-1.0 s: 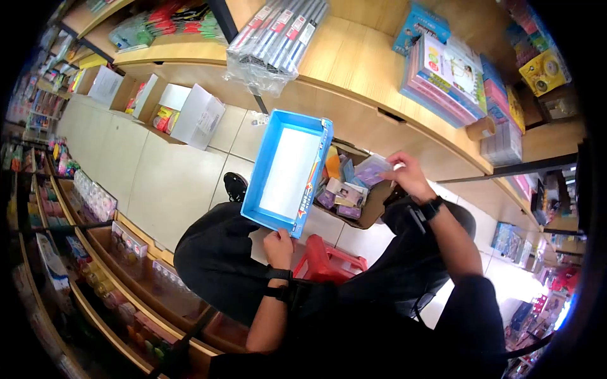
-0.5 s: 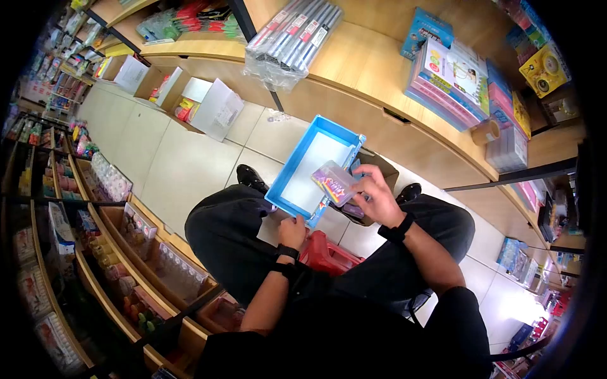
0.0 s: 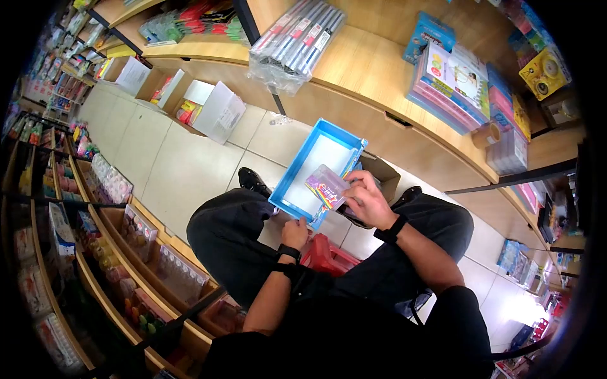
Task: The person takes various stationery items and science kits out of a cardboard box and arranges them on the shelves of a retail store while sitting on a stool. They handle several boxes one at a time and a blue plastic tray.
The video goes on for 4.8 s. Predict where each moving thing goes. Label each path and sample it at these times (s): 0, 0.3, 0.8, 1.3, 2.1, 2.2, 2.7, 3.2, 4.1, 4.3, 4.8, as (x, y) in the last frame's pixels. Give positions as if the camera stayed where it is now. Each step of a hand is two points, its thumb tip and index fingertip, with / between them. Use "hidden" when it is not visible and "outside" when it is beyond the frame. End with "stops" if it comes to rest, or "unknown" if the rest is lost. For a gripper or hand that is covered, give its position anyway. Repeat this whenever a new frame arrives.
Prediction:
blue rectangular display tray: (318, 172) (319, 169) (325, 160) (325, 158) (330, 152) stops
clear prism case with purple label: (328, 187) (327, 190) (333, 189) (340, 185) (252, 140) (242, 135) (225, 138) (240, 145) (339, 198) (338, 201) (338, 193)
clear prism case with purple label: hidden hidden hidden hidden hidden hidden hidden hidden (374, 205) (357, 211) (381, 165)
left hand: (304, 214)/(307, 227) (305, 213)/(307, 223) (306, 206)/(310, 211) (304, 199)/(301, 204) (233, 135)/(246, 122) (227, 132)/(240, 114) (210, 143)/(217, 114) (224, 149)/(229, 123) (336, 193)/(347, 175) (336, 195)/(354, 183) (325, 186)/(345, 173)
right hand: (347, 199)/(344, 193) (346, 200)/(343, 195) (353, 201)/(350, 197) (358, 200)/(357, 194) (361, 199)/(361, 190) (352, 206)/(351, 202) (340, 194)/(341, 189) (341, 196)/(337, 191) (388, 193)/(377, 184) (370, 195)/(357, 184) (397, 150)/(385, 145)

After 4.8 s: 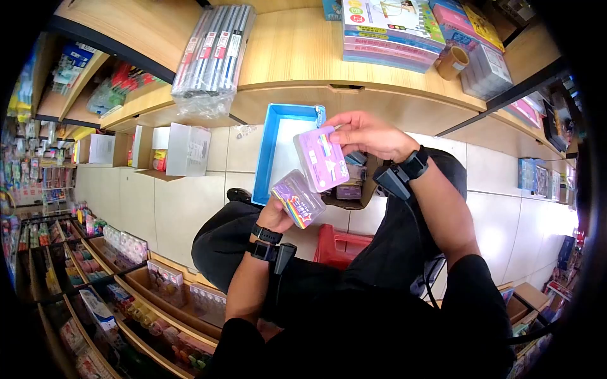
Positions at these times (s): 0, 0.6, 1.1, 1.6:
clear prism case with purple label: (298, 198) (286, 191) (267, 197) (217, 191)
clear prism case with purple label: (322, 158) (303, 163) (273, 198) (216, 184)
left hand: (276, 200)/(301, 172) (266, 194)/(290, 164) (237, 206)/(270, 162) (190, 202)/(210, 169)
right hand: (332, 135)/(320, 132) (321, 163)/(311, 142) (305, 203)/(304, 197) (323, 156)/(320, 144)

